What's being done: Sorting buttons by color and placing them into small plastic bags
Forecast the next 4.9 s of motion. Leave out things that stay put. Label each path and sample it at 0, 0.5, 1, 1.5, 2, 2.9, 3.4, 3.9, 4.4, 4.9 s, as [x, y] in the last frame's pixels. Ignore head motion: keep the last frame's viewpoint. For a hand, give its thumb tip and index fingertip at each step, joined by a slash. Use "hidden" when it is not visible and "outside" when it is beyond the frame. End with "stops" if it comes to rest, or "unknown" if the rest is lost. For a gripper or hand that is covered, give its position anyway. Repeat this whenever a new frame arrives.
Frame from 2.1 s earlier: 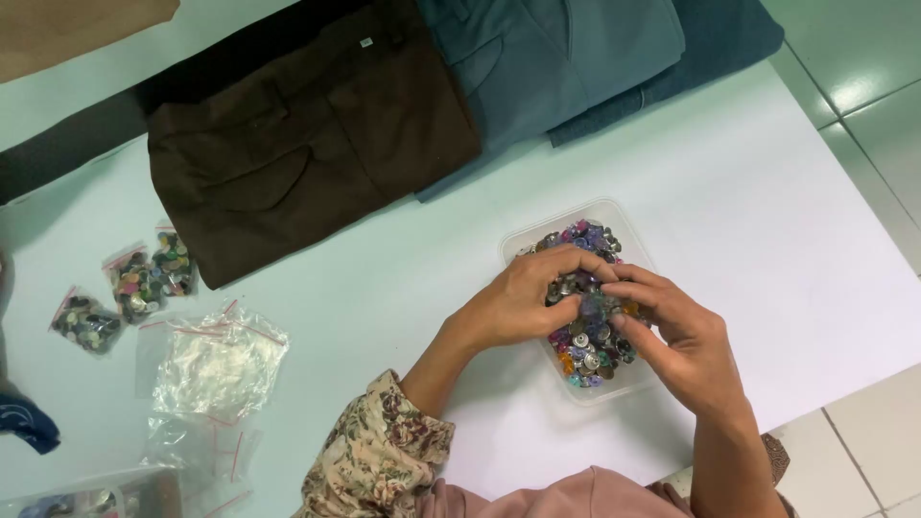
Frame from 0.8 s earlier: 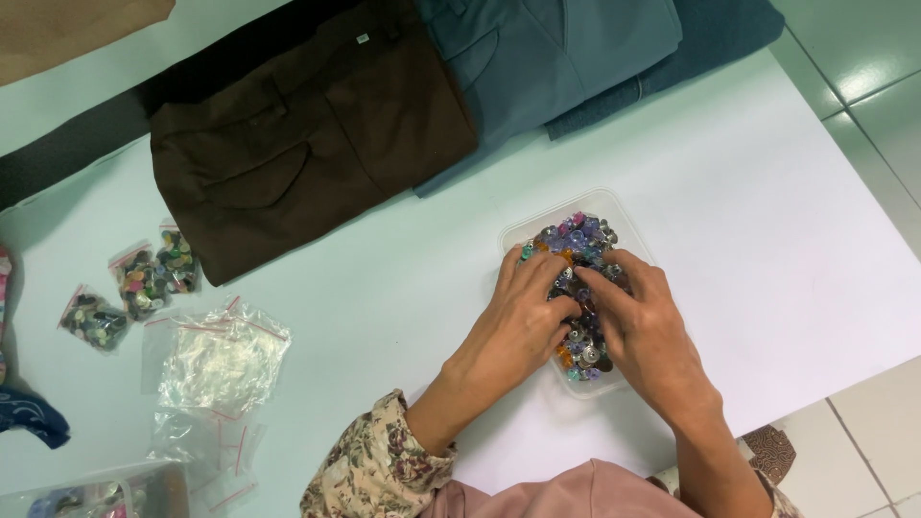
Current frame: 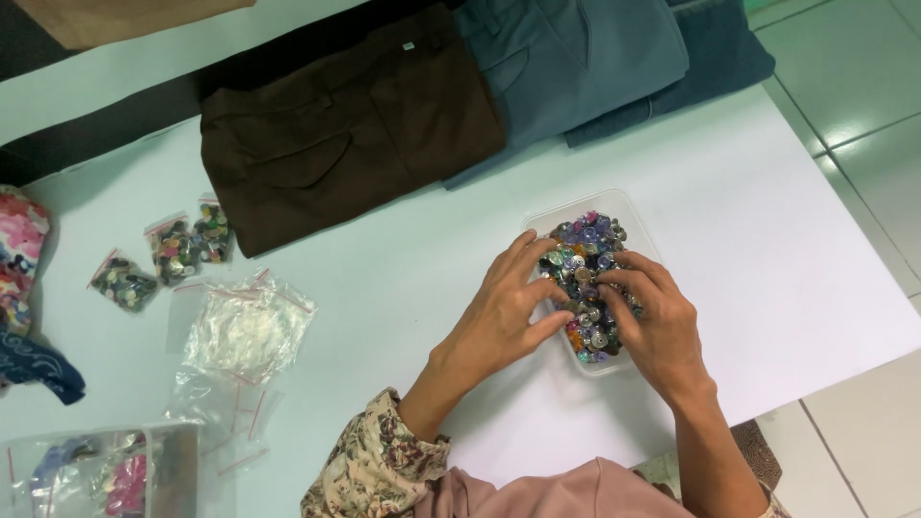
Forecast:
gray-brown button: hidden [440, 307] [419, 299] [417, 294] stops
gray-brown button: hidden [461, 311] [429, 297] [427, 291] stops
dark brown button: hidden hidden hidden hidden hidden hidden [440, 327] [430, 309] [428, 312] [421, 308]
dark brown button: hidden hidden hidden hidden hidden hidden [456, 324] [440, 306] [439, 308] [433, 303]
left hand: [567, 318]/[558, 303] [443, 320]/[433, 308] [423, 308]/[416, 296] [435, 297]/[438, 279] [554, 298]/[550, 290] [566, 305]/[560, 299] [431, 336]/[427, 334] [419, 319]/[415, 318] [417, 323]/[411, 311] [520, 332]/[520, 321]
right hand: [605, 288]/[603, 279] [471, 311]/[465, 305] [440, 294]/[434, 283] [472, 305]/[458, 283] [585, 282]/[579, 267] [594, 286]/[582, 276] [456, 330]/[440, 321] [441, 312]/[424, 294] [446, 316]/[432, 300] [566, 335]/[552, 327]

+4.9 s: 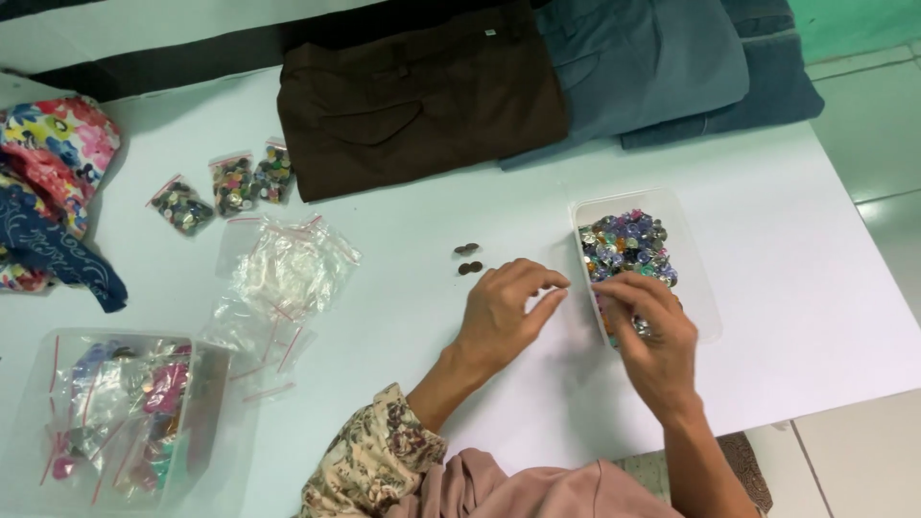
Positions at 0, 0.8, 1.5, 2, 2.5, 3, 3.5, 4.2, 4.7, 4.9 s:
dark olive-brown button: hidden hidden hidden [647, 286] [569, 323] [473, 294] [472, 289] [462, 289] stops
dark olive-brown button: hidden hidden hidden [656, 285] [576, 314] [476, 291] stops
left hand: [563, 292]/[566, 281] [620, 289]/[619, 282] [624, 278]/[621, 277] [644, 284]/[645, 285] [566, 317]/[578, 317] [469, 293]/[472, 287] [464, 290]/[463, 285] [462, 303]/[458, 285] [520, 304]/[519, 303] [599, 299]/[600, 294]
right hand: [607, 298]/[596, 287] [654, 292]/[652, 275] [654, 286]/[655, 286] [660, 294]/[664, 287] [587, 318]/[583, 310] [488, 293]/[485, 290] [487, 290]/[482, 287] [493, 289]/[487, 283] [533, 333]/[526, 326] [609, 319]/[605, 300]

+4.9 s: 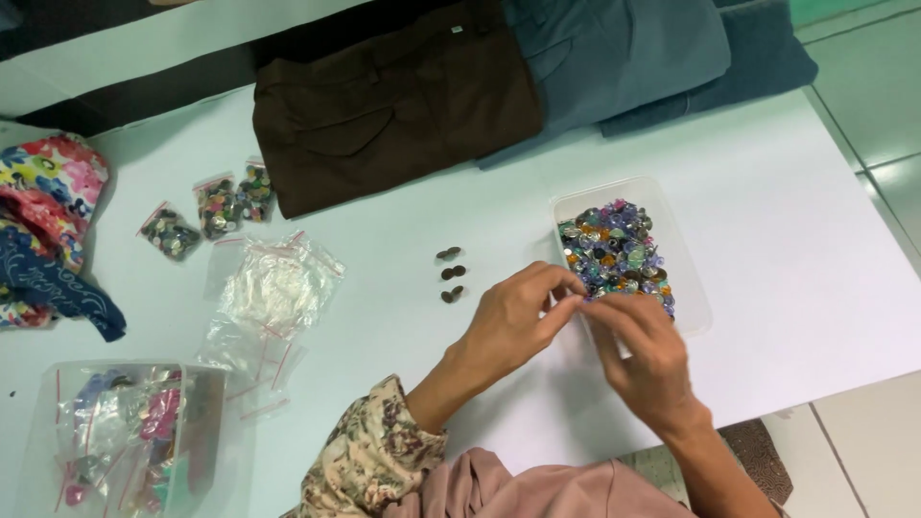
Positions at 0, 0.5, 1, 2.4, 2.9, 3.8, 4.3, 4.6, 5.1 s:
left hand: [578, 302]/[580, 296] [621, 268]/[630, 263] [630, 270]/[628, 268] [445, 333]/[441, 335] [445, 329]/[443, 323] [600, 280]/[599, 273] [624, 240]/[621, 234] [624, 253]/[630, 234] [631, 254]/[635, 235]
right hand: [592, 321]/[585, 302] [664, 282]/[661, 273] [656, 285]/[656, 277] [469, 330]/[469, 326] [472, 328]/[476, 325] [633, 322]/[638, 299] [662, 256]/[657, 244] [654, 256]/[656, 255] [654, 250]/[653, 253]

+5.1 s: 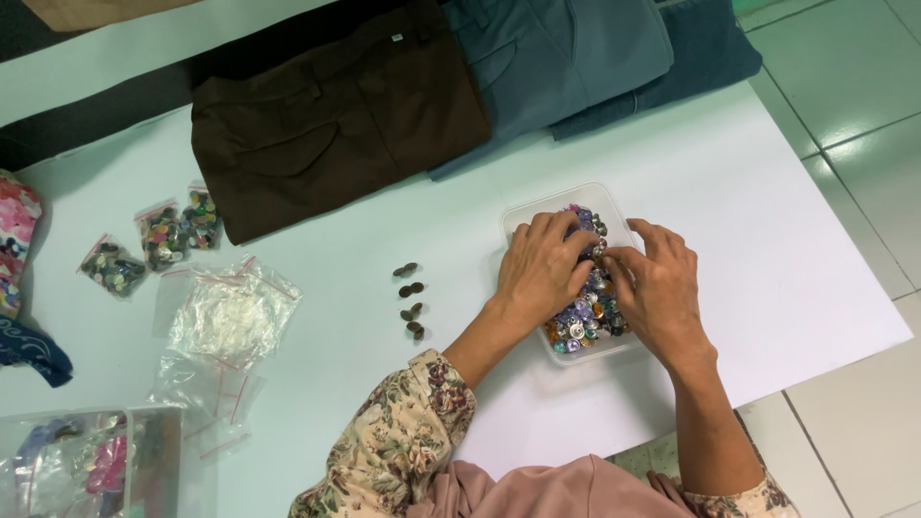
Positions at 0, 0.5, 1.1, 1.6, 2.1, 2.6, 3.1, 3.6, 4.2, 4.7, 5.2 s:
brown round button: hidden hidden hidden [601, 274] [438, 372] [441, 363] stops
small clear zip bag with red seal: [220, 435] [220, 435] [220, 435] [220, 435] [220, 435] [220, 435] [220, 435] [234, 464] [346, 368] [380, 335] [383, 351]
left hand: [586, 265]/[589, 245] [581, 262]/[587, 243] [583, 251]/[578, 243] [554, 312]/[558, 295] [417, 380]/[414, 370] [412, 370]/[410, 360] [277, 437]/[276, 422] [220, 489]/[213, 494] [319, 399]/[320, 396] [373, 351]/[357, 358] [368, 356]/[361, 359]
right hand: [609, 259]/[609, 260] [608, 259]/[608, 260] [604, 261]/[601, 260] [611, 277]/[604, 271] [443, 372]/[437, 365] [439, 363]/[436, 357] [346, 406]/[327, 398] [258, 476]/[240, 460] [355, 384]/[340, 374] [385, 371]/[370, 358] [382, 370]/[377, 373]

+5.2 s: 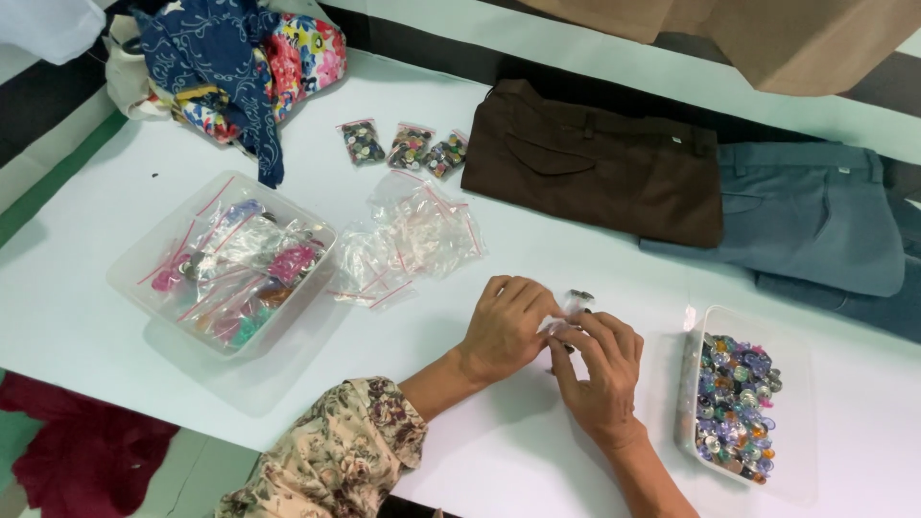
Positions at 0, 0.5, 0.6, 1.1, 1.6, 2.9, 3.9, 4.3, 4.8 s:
brown round button: [556, 372] [556, 372] [556, 372] [556, 372] [556, 372] [560, 342] hidden hidden hidden
brown round button: [569, 376] [569, 376] [569, 376] [569, 376] [569, 376] [566, 342] hidden hidden hidden
small clear zip bag with red seal: [557, 324] [550, 324] [548, 328] [547, 321] [540, 306] [546, 322] stops
left hand: [567, 313]/[556, 313] [558, 351]/[568, 306] [559, 353]/[566, 313] [558, 353]/[572, 298] [546, 339]/[557, 284] [553, 354]/[565, 303] [554, 343]/[559, 291] stops
right hand: [557, 335]/[559, 333] [557, 345]/[557, 347] [555, 345]/[553, 347] [558, 348]/[551, 327] [614, 315]/[608, 298] [564, 350]/[569, 339] [570, 349]/[573, 334] [566, 355]/[563, 344] [579, 330]/[583, 316]

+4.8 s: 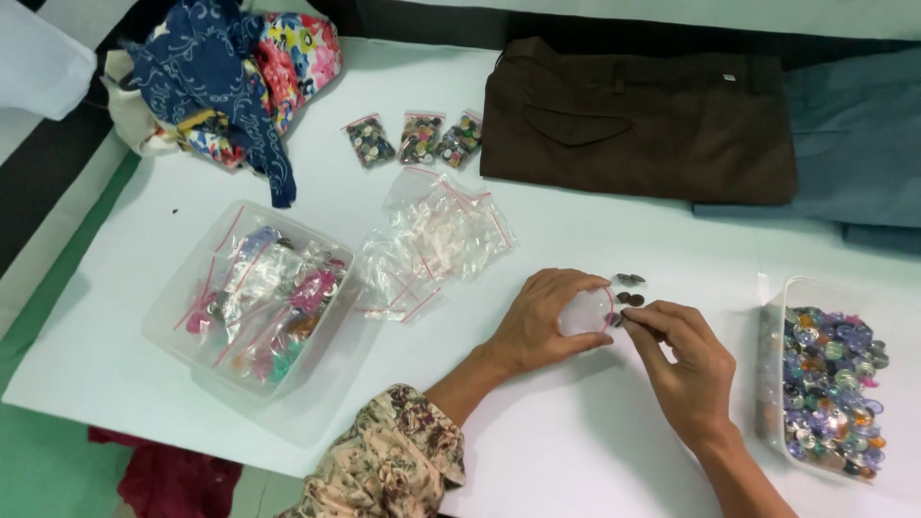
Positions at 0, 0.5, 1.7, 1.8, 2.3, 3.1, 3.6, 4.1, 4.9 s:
right hand: [630, 327]/[633, 311] [629, 330]/[634, 309] [630, 323]/[635, 309] [622, 323]/[627, 308] [640, 308]/[642, 287] [630, 316]/[634, 304] [648, 303]/[649, 287] [627, 278]/[627, 268] [628, 308]/[624, 290]

